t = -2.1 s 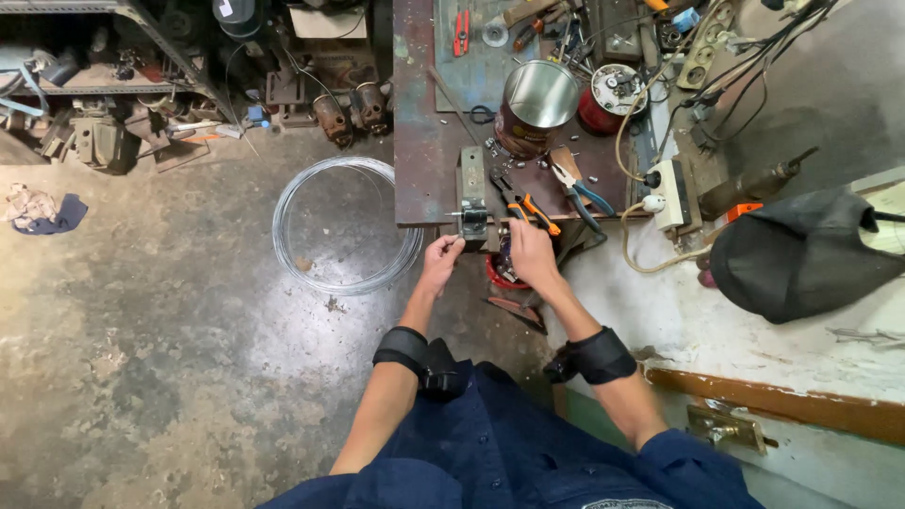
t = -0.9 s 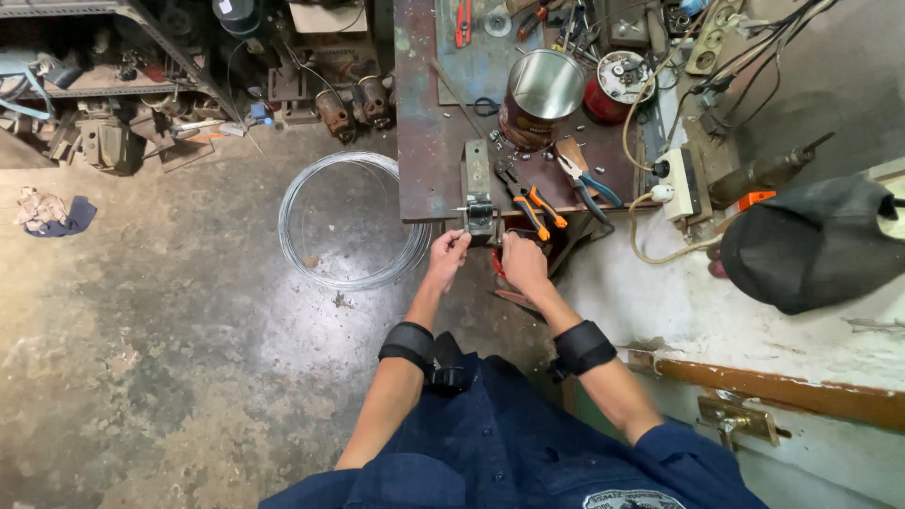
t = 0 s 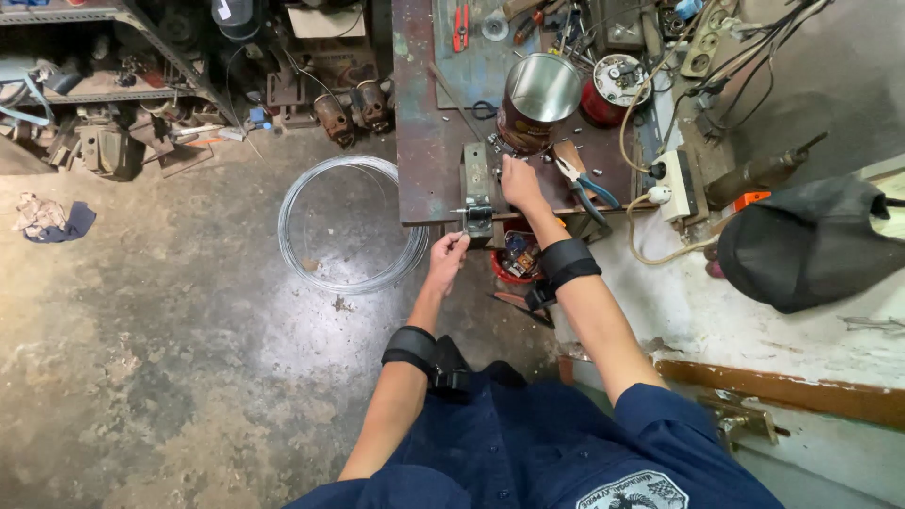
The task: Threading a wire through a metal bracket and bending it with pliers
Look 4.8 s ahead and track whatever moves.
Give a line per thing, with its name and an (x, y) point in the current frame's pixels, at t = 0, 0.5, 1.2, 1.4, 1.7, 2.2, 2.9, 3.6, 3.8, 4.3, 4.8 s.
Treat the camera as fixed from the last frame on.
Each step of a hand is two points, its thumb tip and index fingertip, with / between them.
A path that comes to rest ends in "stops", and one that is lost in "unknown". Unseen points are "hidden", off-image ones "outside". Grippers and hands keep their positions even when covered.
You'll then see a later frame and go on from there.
metal crank handle of winding jig: (498, 188) (499, 232) (498, 186) (497, 208) (500, 226) (502, 178) (507, 214) (499, 217) (505, 215) (506, 193) (508, 207)
right hand: (505, 156)/(506, 169) (503, 237)/(508, 242) (503, 170)/(504, 167) (503, 208)/(502, 202) (510, 247)/(509, 241) (512, 158)/(511, 154) (521, 215)/(520, 213) (510, 231)/(511, 230) (519, 227)/(519, 224) (506, 188)/(505, 183) (519, 207)/(518, 198)

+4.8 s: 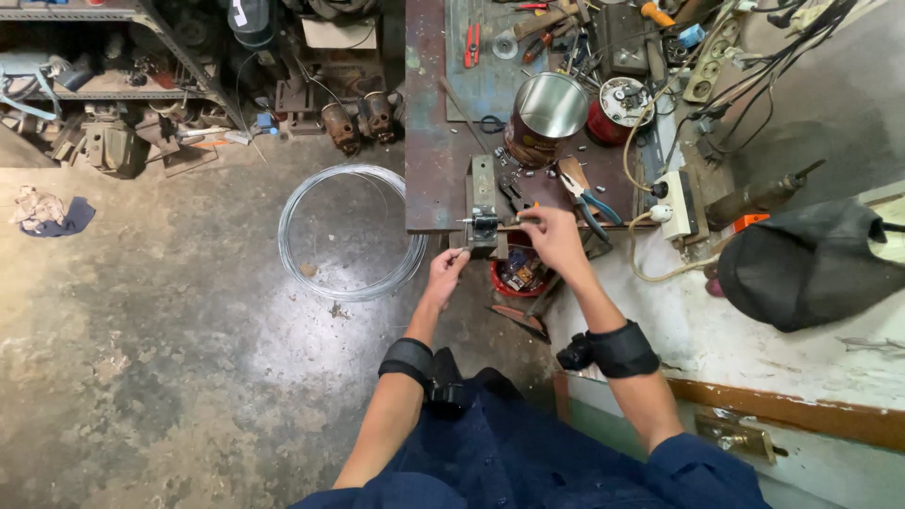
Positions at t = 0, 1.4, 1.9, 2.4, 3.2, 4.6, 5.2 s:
thin length of steel wire: (464, 250) (461, 248) (461, 247) (460, 245) (462, 236) (443, 270) (449, 267)
metal crank handle of winding jig: (511, 226) (502, 229) (512, 207) (502, 216) (505, 225) (503, 209) (512, 194)
left hand: (467, 253)/(469, 252) (465, 249)/(467, 250) (465, 248)/(468, 249) (463, 245)/(465, 245) (470, 239)/(464, 217) (469, 216)/(470, 213) (472, 218)/(470, 217)
right hand: (522, 227)/(521, 218) (511, 236)/(509, 232) (521, 202)/(522, 194) (502, 210)/(505, 206) (504, 226)/(505, 221) (506, 204)/(507, 200) (520, 179)/(521, 175)

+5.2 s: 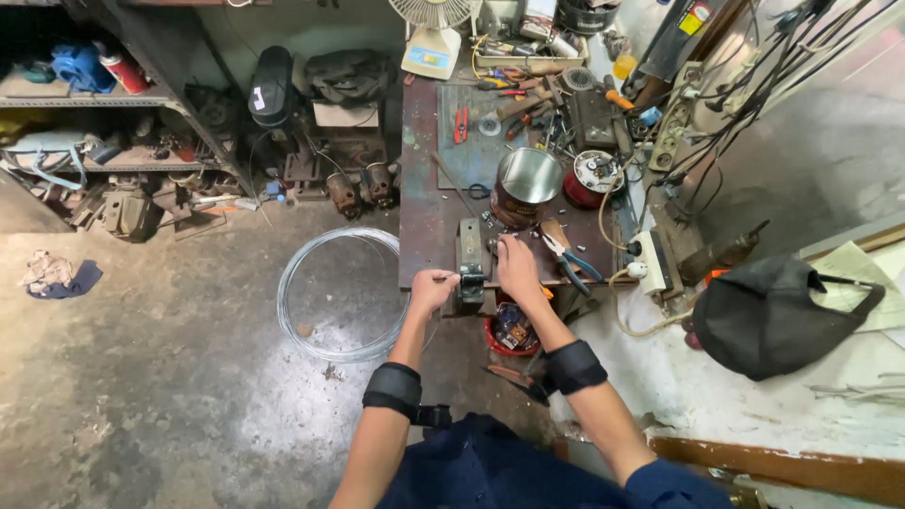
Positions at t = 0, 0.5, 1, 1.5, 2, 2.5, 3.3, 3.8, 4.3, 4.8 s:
thin length of steel wire: (436, 325) (434, 345) (431, 333) (425, 336) (405, 314) (387, 293) (404, 288) (398, 287) stops
orange and black pliers: (519, 271) (519, 271) (519, 271) (519, 271) (519, 271) (519, 271) (519, 271) (515, 265) (518, 263) (497, 269)
metal crank handle of winding jig: (493, 256) (496, 300) (490, 276) (488, 275) (494, 254) (497, 300) (490, 296) stops
left hand: (457, 278)/(456, 278) (463, 279)/(460, 282) (456, 277)/(456, 279) (454, 272)/(453, 275) (440, 270)/(437, 280) (432, 240)/(429, 232) (468, 233)/(465, 229) (466, 237)/(466, 226) stops
right hand: (500, 242)/(501, 238) (500, 313)/(500, 311) (495, 284)/(494, 275) (493, 280)/(489, 272) (496, 246)/(497, 241) (503, 313)/(505, 312) (488, 301)/(492, 294) (518, 302)/(525, 270) (519, 286)/(516, 281) (508, 297)/(504, 289)

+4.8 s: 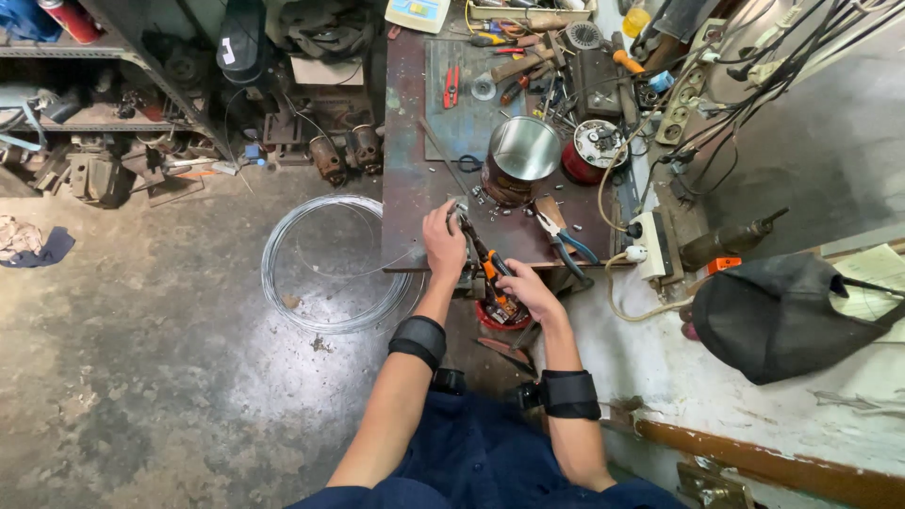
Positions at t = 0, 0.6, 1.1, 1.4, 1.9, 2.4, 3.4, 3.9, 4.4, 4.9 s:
thin length of steel wire: (379, 270) (383, 273) (384, 271) (381, 272) (379, 272) (393, 276) (381, 271) (373, 255) (373, 203) (337, 168)
orange and black pliers: (485, 257) (485, 255) (485, 256) (483, 255) (485, 256) (486, 258) (508, 248) (497, 238) stops
left hand: (454, 215)/(452, 200) (456, 218)/(452, 202) (459, 220)/(456, 203) (459, 219)/(455, 203) (460, 220)/(457, 202) (458, 222)/(456, 202) (460, 219)/(456, 203) (458, 220)/(455, 203) (456, 218)/(462, 203) (412, 204)/(420, 192)
right hand: (499, 281)/(494, 272) (496, 275)/(491, 265) (495, 270)/(490, 265) (496, 265)/(490, 263) (486, 275)/(488, 263) (481, 290)/(488, 267) (504, 260)/(530, 246) (490, 249)/(521, 230) stops

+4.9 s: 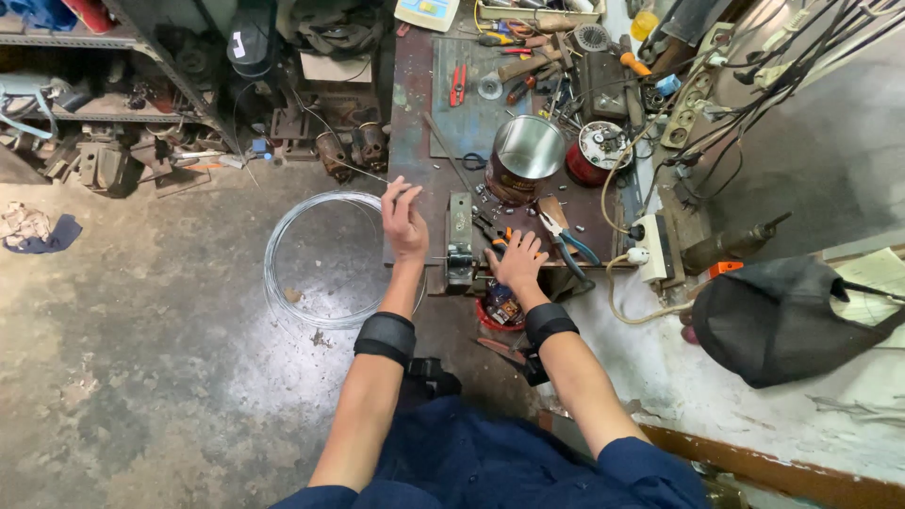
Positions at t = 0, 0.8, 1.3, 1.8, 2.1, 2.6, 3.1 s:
thin length of steel wire: (337, 161) (245, 255) (189, 275) (166, 257) (178, 221) (209, 215) (211, 211)
left hand: (411, 200)/(418, 188) (329, 210)/(326, 197) (359, 205)/(360, 189) (393, 218)/(393, 201) (426, 213)/(424, 207) (450, 218)/(452, 209) (448, 215)/(448, 205)

